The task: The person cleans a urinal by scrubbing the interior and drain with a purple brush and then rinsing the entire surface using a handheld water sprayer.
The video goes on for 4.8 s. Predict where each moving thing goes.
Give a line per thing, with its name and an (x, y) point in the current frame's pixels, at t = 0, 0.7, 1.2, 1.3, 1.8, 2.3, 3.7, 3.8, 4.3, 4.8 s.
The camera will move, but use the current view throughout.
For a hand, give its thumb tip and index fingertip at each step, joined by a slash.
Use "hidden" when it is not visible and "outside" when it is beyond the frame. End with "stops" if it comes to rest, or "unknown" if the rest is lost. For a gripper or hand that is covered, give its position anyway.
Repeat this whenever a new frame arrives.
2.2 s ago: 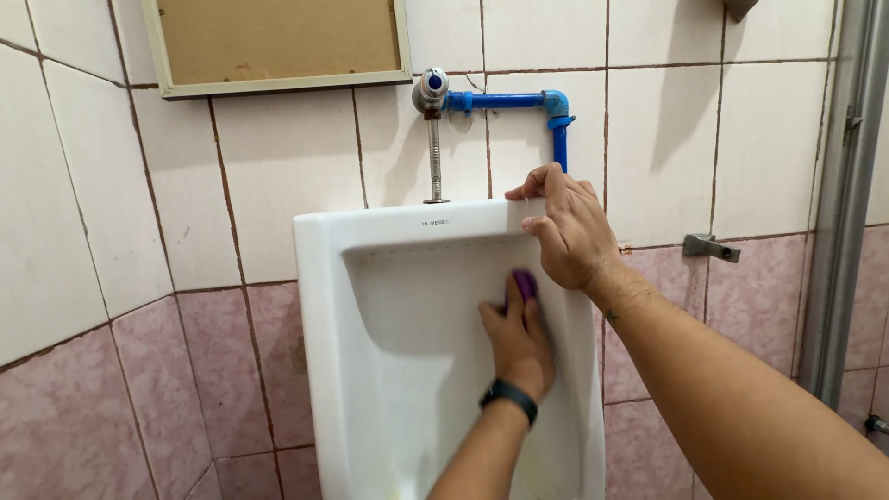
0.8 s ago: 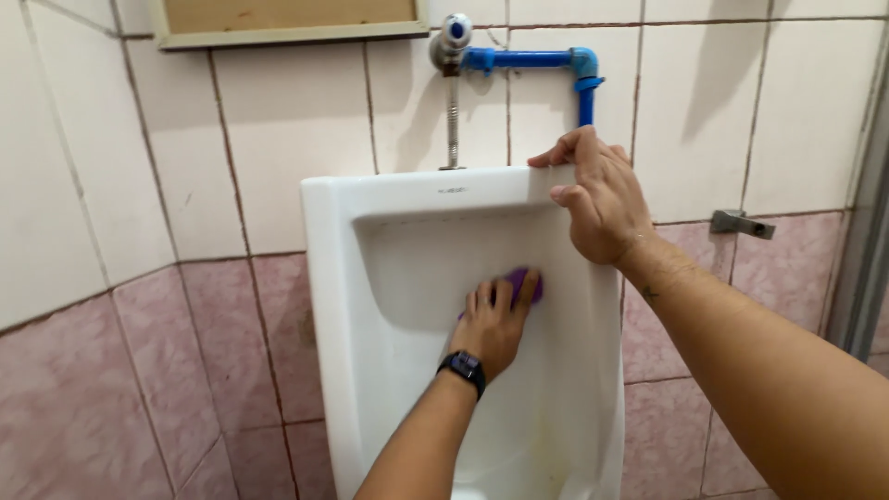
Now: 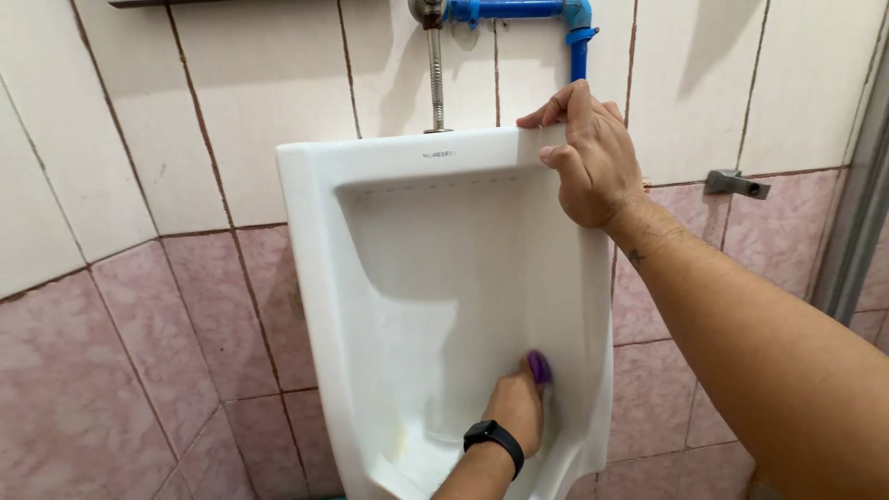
purple scrub brush: (539, 371) (531, 373) (518, 251) (520, 249) (528, 298) (532, 374) (472, 308) (468, 300) (442, 243) (474, 267)
left hand: (534, 384)/(527, 370) (522, 381)/(525, 376) (521, 281)/(526, 285) (523, 273)/(529, 280) (525, 320)/(530, 320) (528, 383)/(533, 385) (442, 301)/(453, 286) (447, 289)/(443, 279) (381, 208)/(369, 200) (371, 206)/(373, 198)
right hand: (553, 156)/(556, 122) (552, 156)/(554, 121) (551, 157)/(553, 123) (550, 158)/(553, 122) (550, 153)/(555, 119) (550, 157)/(552, 122) (493, 335)/(452, 264) (491, 328)/(449, 261) (450, 264)/(436, 209) (481, 303)/(464, 264)

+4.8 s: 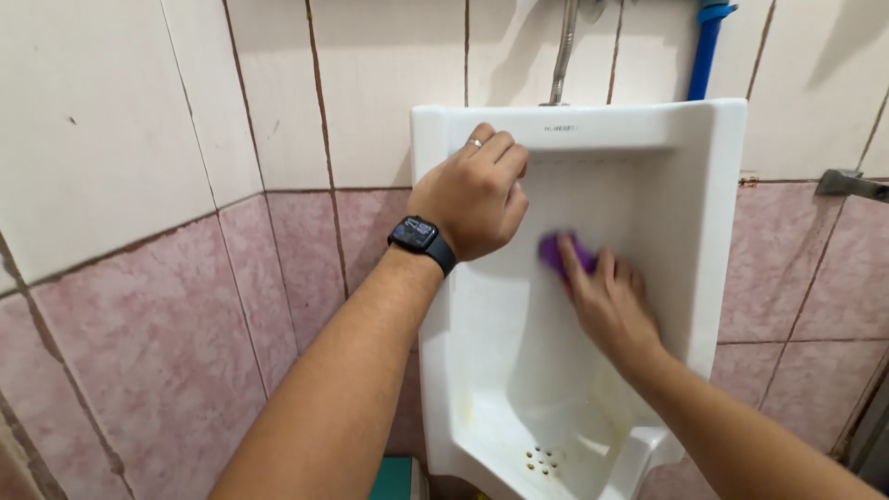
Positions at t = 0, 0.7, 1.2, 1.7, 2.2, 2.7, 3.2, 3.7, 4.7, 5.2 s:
purple scrub brush: (569, 256) (561, 237) (533, 226) (502, 392) (495, 425) (499, 410) (509, 425) (571, 458) (515, 413) (493, 407)
left hand: (511, 185)/(514, 177) (509, 204)/(513, 185) (516, 210)/(515, 188) (516, 202)/(516, 185) (518, 205)/(518, 188) (513, 208)/(518, 190) (511, 208)/(516, 189) (512, 208)/(510, 192) stops
right hand: (572, 292)/(560, 251) (562, 279)/(548, 236) (516, 272)/(499, 246) (512, 416)/(486, 390) (495, 431)/(486, 419) (507, 433)/(486, 402) (527, 445)/(513, 425) (591, 464)/(556, 456) (532, 439)/(511, 399) (499, 430)/(502, 404)

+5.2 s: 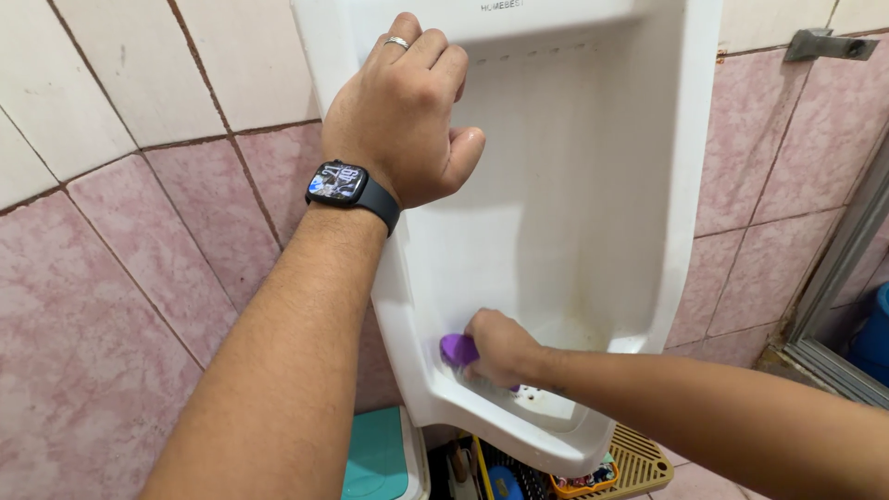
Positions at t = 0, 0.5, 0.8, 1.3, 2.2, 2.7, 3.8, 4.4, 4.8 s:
purple scrub brush: (464, 353) (461, 344) (455, 332) (496, 370) (444, 302) (443, 302) (444, 312) (442, 320) (442, 293)
right hand: (472, 375)/(473, 348) (469, 367)/(474, 334) (442, 333)/(453, 307) (500, 394)/(502, 364) (463, 337)/(470, 343) (459, 337)/(467, 344) (469, 347)/(475, 347) (457, 346)/(469, 354) (448, 325)/(456, 344)

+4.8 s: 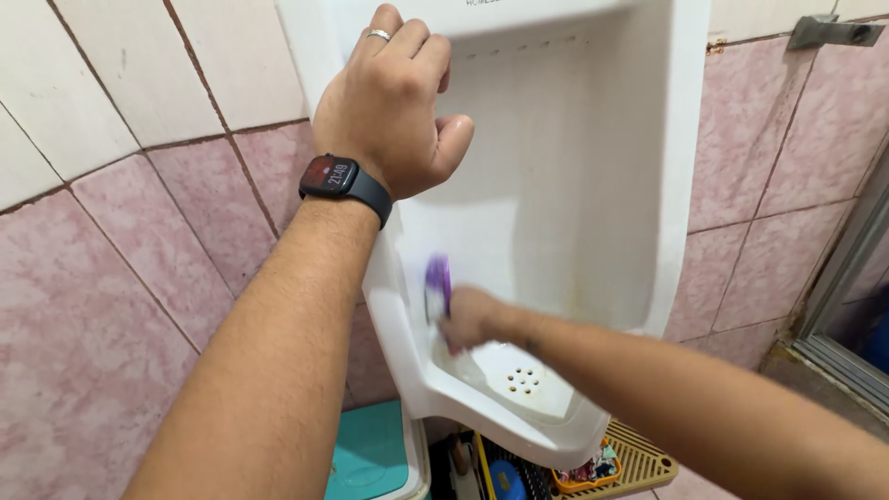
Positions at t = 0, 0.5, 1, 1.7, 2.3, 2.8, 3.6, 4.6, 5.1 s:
purple scrub brush: (438, 287) (431, 269) (422, 234) (427, 290) (424, 240) (439, 301) (434, 298) (474, 361) (476, 365)
right hand: (443, 318)/(451, 337) (442, 320)/(453, 320) (435, 310)/(447, 308) (446, 335)/(452, 330) (437, 304)/(447, 312) (448, 340)/(456, 342) (447, 348)/(461, 347) (490, 389)/(462, 354) (495, 384)/(471, 355)

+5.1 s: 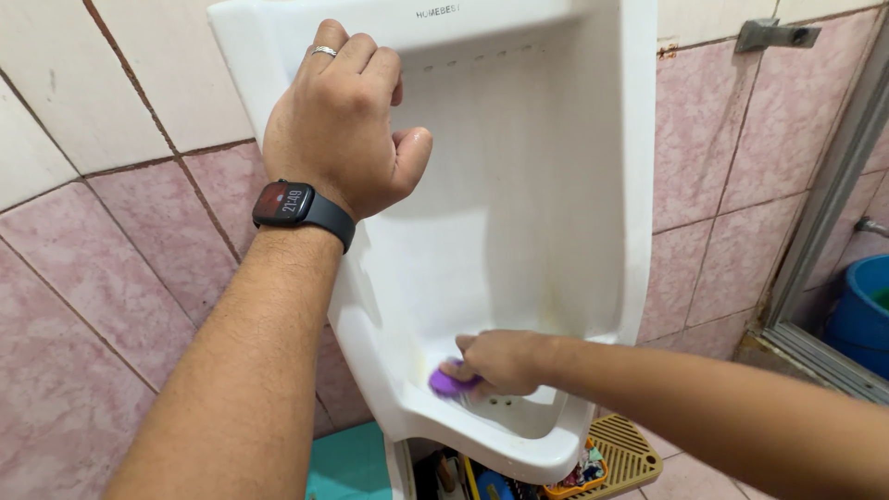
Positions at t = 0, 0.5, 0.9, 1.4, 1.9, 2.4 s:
purple scrub brush: (454, 379) (477, 357) (426, 383) (469, 427) (508, 479) hidden
left hand: (397, 130)/(383, 108) (395, 128)/(381, 110) (399, 129)/(383, 107) (394, 125)/(381, 101) (403, 107)/(374, 111) (402, 113)/(373, 114)
right hand: (474, 398)/(449, 370) (496, 388)/(490, 383) (458, 402)/(434, 407) (482, 432)/(470, 443) (493, 464)/(507, 440) (469, 471)/(457, 451)

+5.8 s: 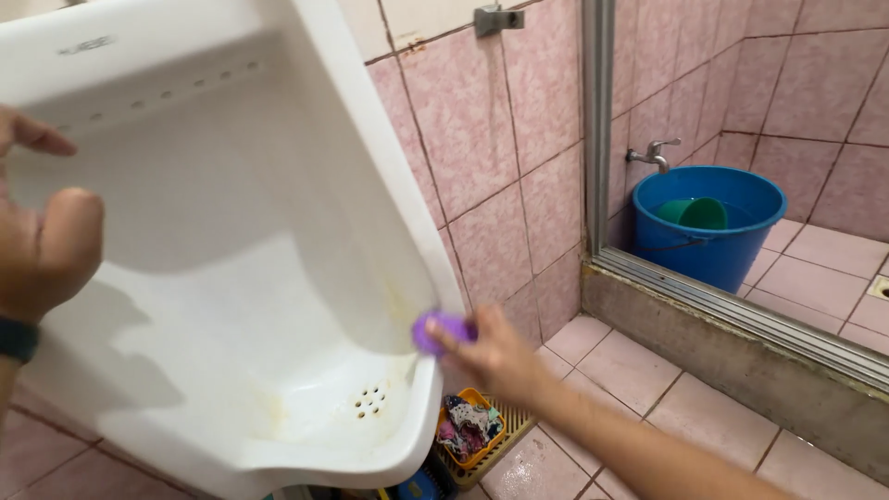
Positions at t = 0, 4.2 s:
purple scrub brush: (443, 333) (308, 490)
right hand: (448, 370)/(427, 334) outside/(295, 493)

